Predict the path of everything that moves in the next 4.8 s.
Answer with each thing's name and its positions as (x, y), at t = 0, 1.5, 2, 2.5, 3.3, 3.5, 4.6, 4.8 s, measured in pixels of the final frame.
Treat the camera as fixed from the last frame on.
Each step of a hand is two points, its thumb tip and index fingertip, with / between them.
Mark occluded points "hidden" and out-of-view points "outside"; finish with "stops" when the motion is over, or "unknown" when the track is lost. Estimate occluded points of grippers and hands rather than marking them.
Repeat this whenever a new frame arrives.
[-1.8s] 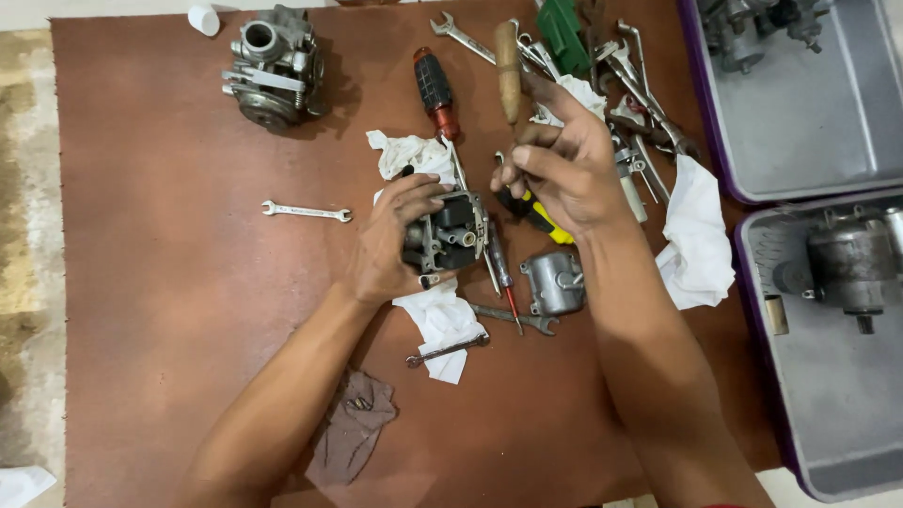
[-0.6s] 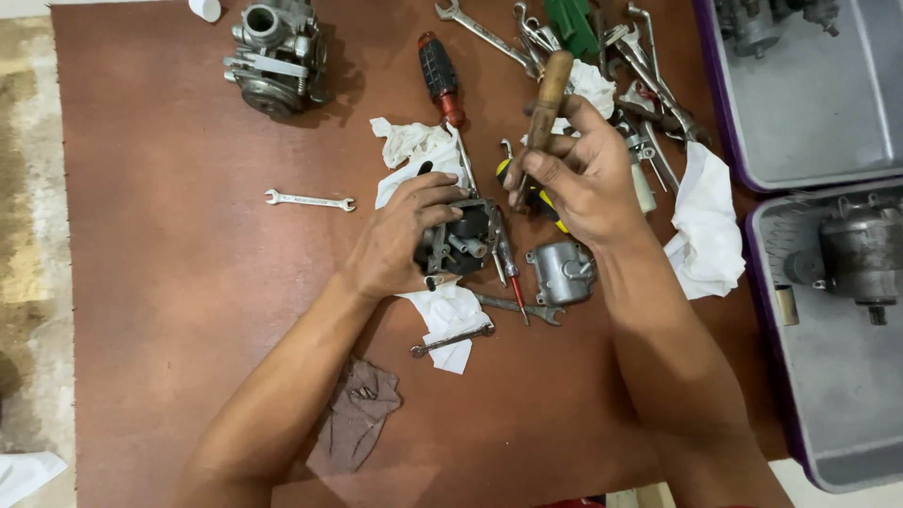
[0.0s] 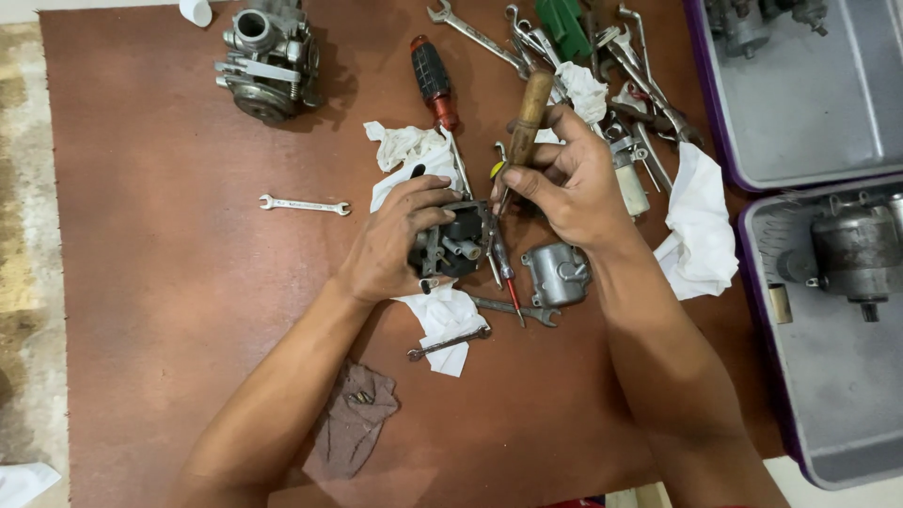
open carburetor body: (450, 240) (439, 226) (438, 228) (435, 228) (438, 226) (436, 220) (434, 214) (433, 210)
wooden-handled tool: (529, 119) (500, 71) (489, 69) (497, 68) (477, 65) (471, 74) (471, 64) (455, 57)
black carburetor float: (463, 240) (453, 224) (451, 227) (450, 226) (453, 223) (448, 217) (446, 210) (445, 205)
left hand: (461, 276)/(454, 212) (461, 256)/(430, 192) (460, 258)/(431, 196) (458, 257)/(433, 196) (460, 254)/(430, 188) (461, 250)/(426, 183) (458, 245)/(423, 176) (456, 244)/(419, 171)
right hand: (499, 171)/(509, 125) (478, 88)/(505, 31) (459, 85)/(491, 23) (466, 86)/(494, 20) (454, 91)/(472, 24) (449, 96)/(459, 32) (450, 71)/(455, 27) (433, 70)/(434, 29)

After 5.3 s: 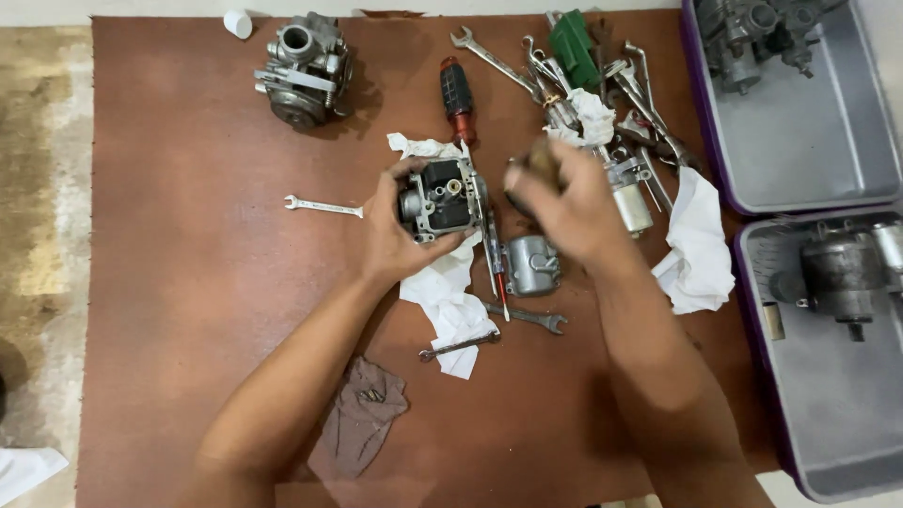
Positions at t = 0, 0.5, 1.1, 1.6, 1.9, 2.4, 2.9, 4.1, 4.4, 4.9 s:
wooden-handled tool: (540, 167) (513, 225) (484, 280) (520, 247) (515, 194) (494, 180) (494, 172) (607, 239) (614, 277) (612, 292)
black carburetor float: (447, 195) (453, 201) (441, 186) (441, 182) (442, 185) (444, 186) (446, 186) (551, 233) (538, 270) (539, 287)
right hand: (506, 177)/(522, 189) (485, 234)/(502, 255) (465, 291)/(495, 308) (492, 260)/(499, 263) (477, 227)/(474, 157) (458, 229)/(451, 148) (459, 222)/(456, 147) (555, 275)/(566, 196) (553, 316)/(564, 237) (551, 331)/(566, 244)

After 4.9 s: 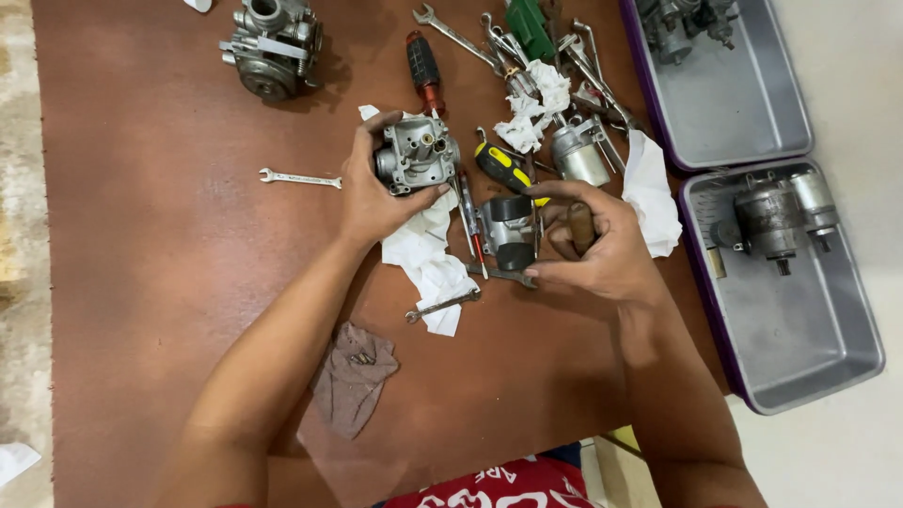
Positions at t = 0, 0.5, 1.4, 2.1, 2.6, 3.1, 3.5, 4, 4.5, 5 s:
wooden-handled tool: (581, 229) (586, 233) (543, 273) (556, 293) (525, 292) hidden hidden hidden (456, 241) (442, 256)
black carburetor float: (515, 233) (528, 240) (502, 275) (522, 293) (520, 296) (517, 300) stops
small dark combination wrench: (443, 305) (443, 305) (443, 305) (443, 305) (443, 305) (443, 300) (428, 344) stops
right hand: (530, 271)/(538, 190) (543, 284)/(543, 195) (512, 309)/(512, 245) (539, 327)/(534, 267) (506, 315)/(500, 276) (477, 306)/(484, 294) (467, 354)/(462, 329) (475, 290)/(483, 281) (456, 241)/(472, 241) (445, 235)/(456, 228)

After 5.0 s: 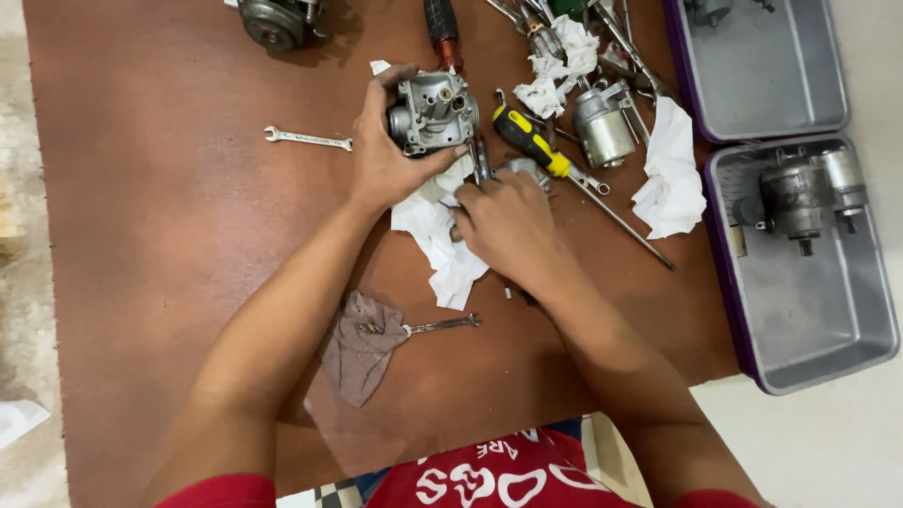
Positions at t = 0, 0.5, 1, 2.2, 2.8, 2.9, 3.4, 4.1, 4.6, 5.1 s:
open carburetor body: (432, 113) (437, 115) (440, 113) (460, 141) (486, 194) (489, 199) (498, 206) (500, 182) stops
wooden-handled tool: (459, 231) (463, 222) (467, 212) (476, 210) stops
flat brown abrasive strip: hidden hidden hidden (583, 160) (537, 171) (533, 167) (489, 117) (462, 54) (476, 43) (487, 59)
thin metal float pin: hidden hidden hidden hidden hidden hidden hidden (488, 104) (488, 72) (488, 81)
left hand: (460, 151)/(411, 70) (460, 150)/(414, 70) (460, 148)/(412, 65) (464, 159)/(447, 69) (479, 199)/(488, 105) (476, 207)/(487, 111) (477, 197)/(478, 78) (467, 62)/outside (473, 73)/(484, 16) (485, 89)/(509, 44)
right hand: (462, 210)/(473, 204) (452, 210)/(457, 206) (460, 210)/(450, 191) (600, 194)/(606, 185) (559, 210)/(552, 209) (551, 203)/(546, 203) (515, 154)/(510, 150) (502, 110)/(493, 101) (498, 66)/(503, 48) (504, 86)/(497, 70)

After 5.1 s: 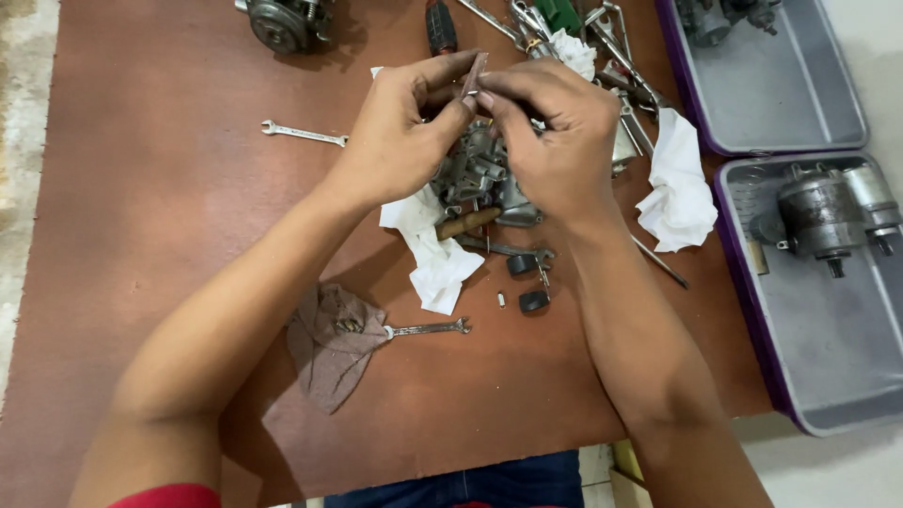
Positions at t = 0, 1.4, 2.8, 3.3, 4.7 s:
flat brown abrasive strip: (473, 78) (478, 91) (493, 83) (494, 81) (500, 78)
thin metal float pin: (473, 93) (492, 78) hidden (473, 102) (498, 81)
left hand: (471, 104)/(493, 65) (478, 138)/(506, 66) (471, 133)/(517, 66) (471, 124)/(504, 69) (476, 129)/(501, 56)
right hand: (489, 99)/(480, 80) (507, 93)/(504, 72) (513, 95)/(510, 69) (486, 124)/(482, 104) (508, 102)/(510, 84)

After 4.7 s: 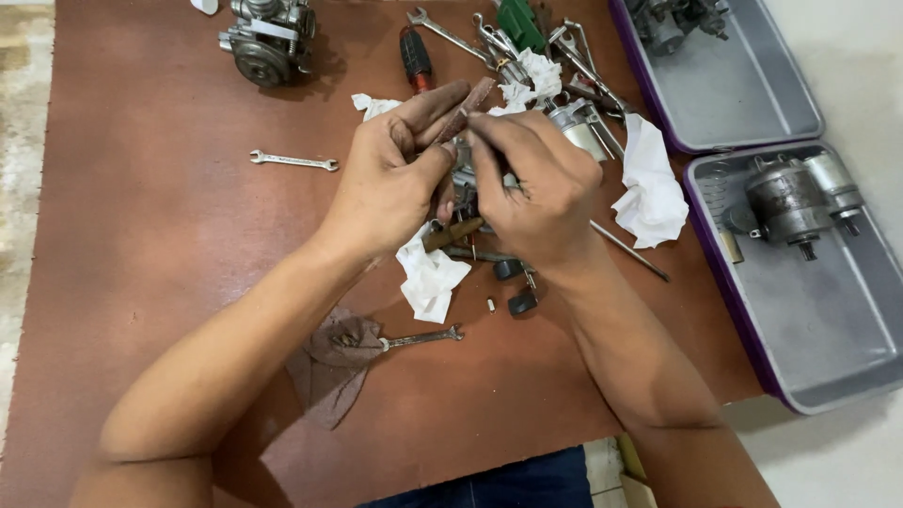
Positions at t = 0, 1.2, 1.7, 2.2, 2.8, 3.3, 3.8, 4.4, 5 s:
flat brown abrasive strip: (467, 110) (469, 109) (467, 109) (478, 102) (477, 106) (479, 107) (477, 112) (481, 110) (487, 110)
thin metal float pin: (464, 113) hidden (449, 140) hidden hidden hidden (489, 98) hidden hidden
right hand: (476, 131)/(475, 115) (470, 138)/(473, 125) (462, 165)/(460, 143) (484, 133)/(490, 115) (468, 145)/(470, 129) (481, 133)/(483, 123) (502, 122)/(505, 104) (478, 146)/(479, 128) (483, 145)/(490, 128)

